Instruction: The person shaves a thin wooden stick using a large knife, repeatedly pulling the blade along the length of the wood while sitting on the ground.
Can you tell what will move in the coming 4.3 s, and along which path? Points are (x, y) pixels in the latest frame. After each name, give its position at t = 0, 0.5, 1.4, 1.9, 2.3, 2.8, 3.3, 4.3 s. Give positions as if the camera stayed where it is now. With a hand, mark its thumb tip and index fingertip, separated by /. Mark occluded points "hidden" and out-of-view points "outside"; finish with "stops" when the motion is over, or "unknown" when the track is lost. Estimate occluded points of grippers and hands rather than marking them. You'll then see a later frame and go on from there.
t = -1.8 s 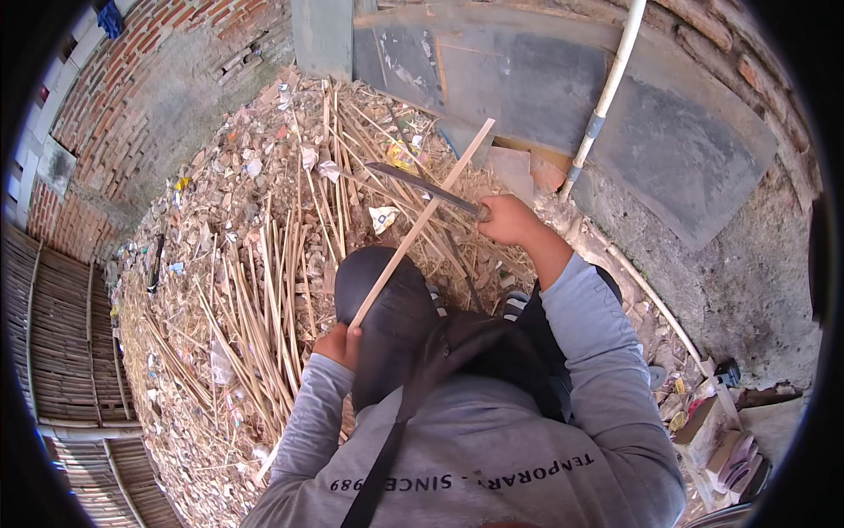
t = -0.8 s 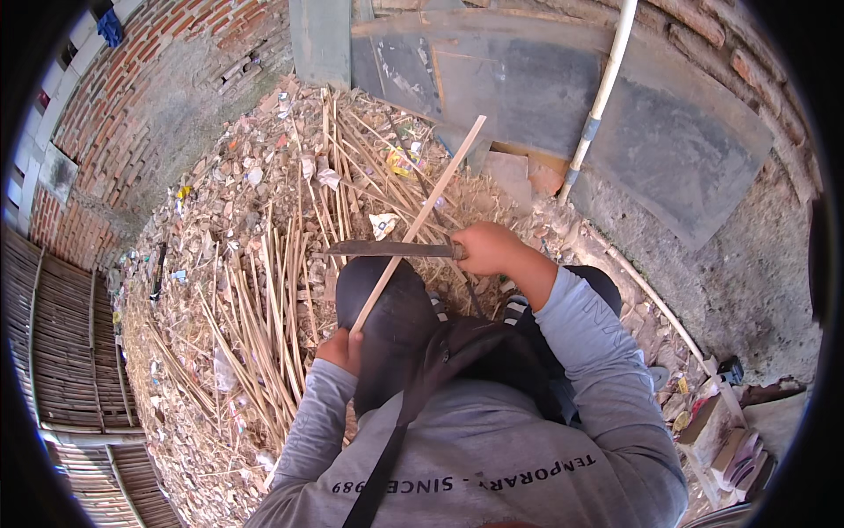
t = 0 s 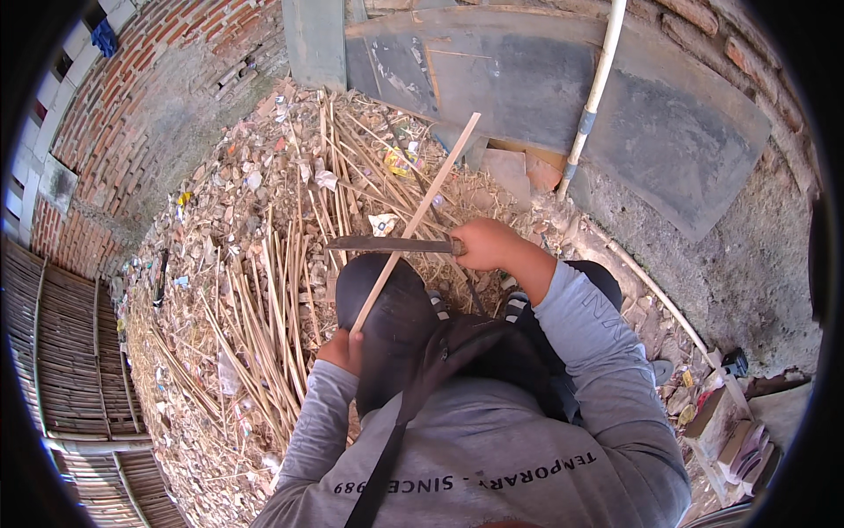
large knife: (397, 244) (401, 236) (400, 236) (399, 235) (399, 236) (399, 236) (398, 235) (414, 205)
right hand: (460, 261)/(459, 246) (462, 256)/(460, 243) (462, 259)/(463, 243) (461, 259)/(461, 244) (460, 261)/(458, 244) (460, 262)/(461, 244) (459, 261)/(460, 247) (477, 231)/(476, 221)

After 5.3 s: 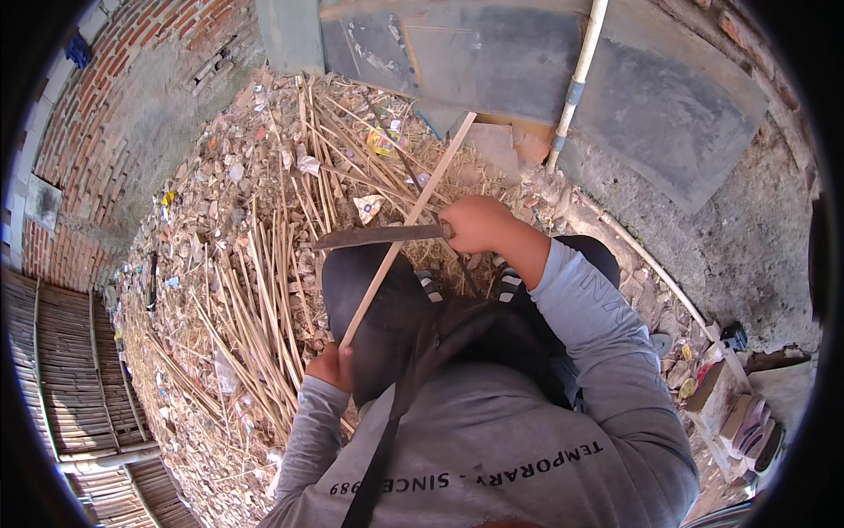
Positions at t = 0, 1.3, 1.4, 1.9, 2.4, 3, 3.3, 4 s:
large knife: (386, 234) (416, 175) (395, 206) (401, 197) (419, 165) (409, 183) (385, 237) (405, 196)
left hand: (349, 349)/(337, 361) (341, 347)/(346, 358) (341, 348)/(342, 355) (344, 343)/(340, 351) (344, 337)/(340, 344) stops
right hand: (460, 237)/(455, 229) (472, 209)/(474, 192) (458, 232)/(457, 211) (465, 221)/(464, 207) (468, 205)/(470, 190) (465, 216)/(467, 199) (455, 242)/(453, 230) (467, 223)/(466, 205)

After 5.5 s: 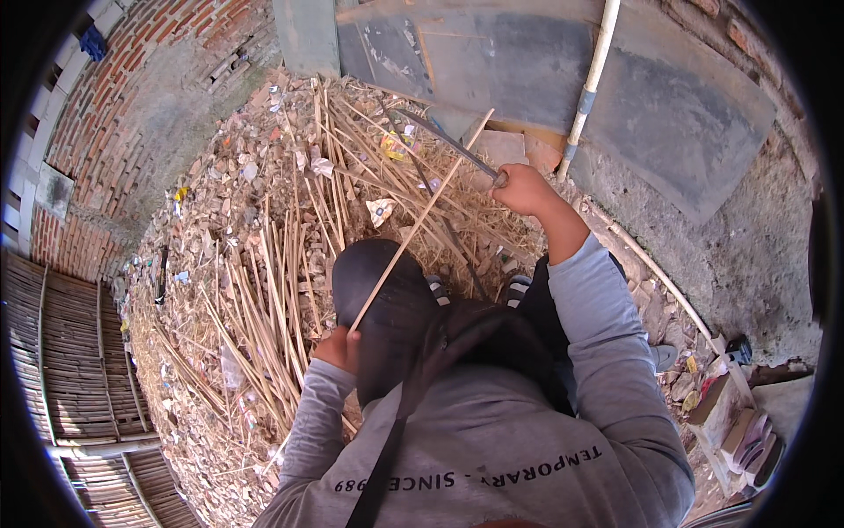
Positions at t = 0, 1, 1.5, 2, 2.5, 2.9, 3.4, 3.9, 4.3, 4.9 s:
large knife: (455, 144) (419, 182) (417, 179) (414, 176) (413, 177) (412, 197) (406, 214) (415, 195) (419, 191) (413, 199)
right hand: (496, 191)/(498, 178) (477, 217)/(481, 202) (472, 217)/(480, 204) (466, 217)/(472, 200) (466, 215)/(470, 200) (476, 221)/(476, 205) (473, 227)/(473, 213) (475, 220)/(478, 206) stops

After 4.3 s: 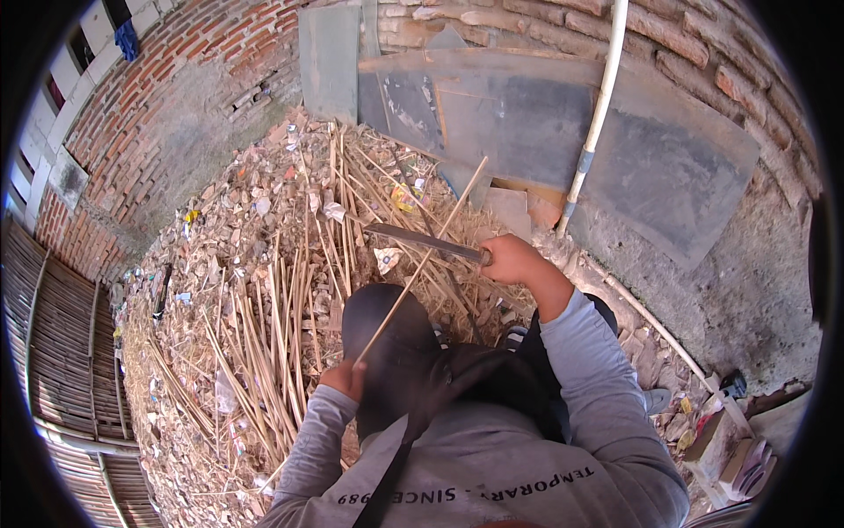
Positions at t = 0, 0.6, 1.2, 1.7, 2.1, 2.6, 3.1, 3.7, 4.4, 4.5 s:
large knife: (430, 242) (425, 249) (424, 247) (424, 246) (423, 246) (422, 245) (421, 245) (416, 274) (433, 231) (432, 231)

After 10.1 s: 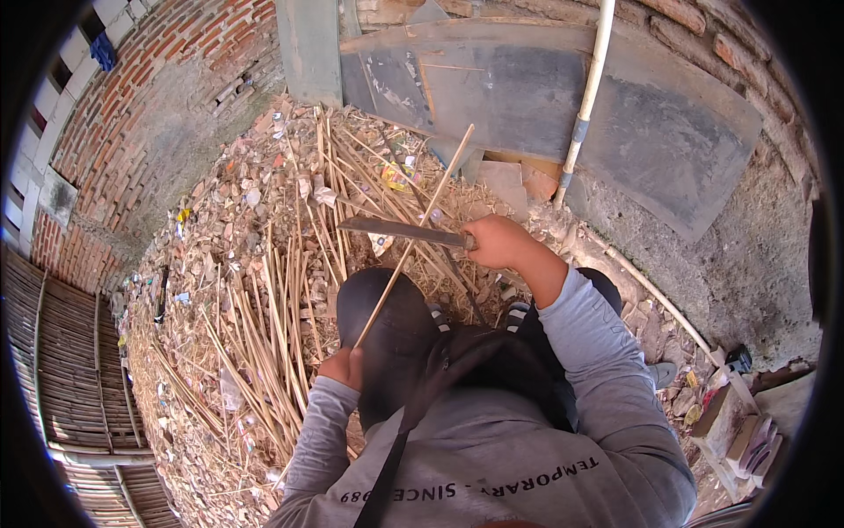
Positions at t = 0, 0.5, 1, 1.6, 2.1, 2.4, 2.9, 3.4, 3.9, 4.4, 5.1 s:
large knife: (409, 231) (407, 249) (416, 233) (419, 220) (408, 246) (409, 240) (407, 240) (403, 240) (402, 238) (411, 244) (436, 207)
right hand: (474, 252)/(473, 238) (474, 262)/(471, 251) (474, 258)/(473, 243) (475, 254)/(474, 241) (472, 265)/(470, 252) (468, 265)/(469, 251) (466, 266)/(466, 252) (463, 266)/(465, 254) (461, 266)/(462, 254) (480, 259)/(474, 246) (483, 248)/(481, 234)

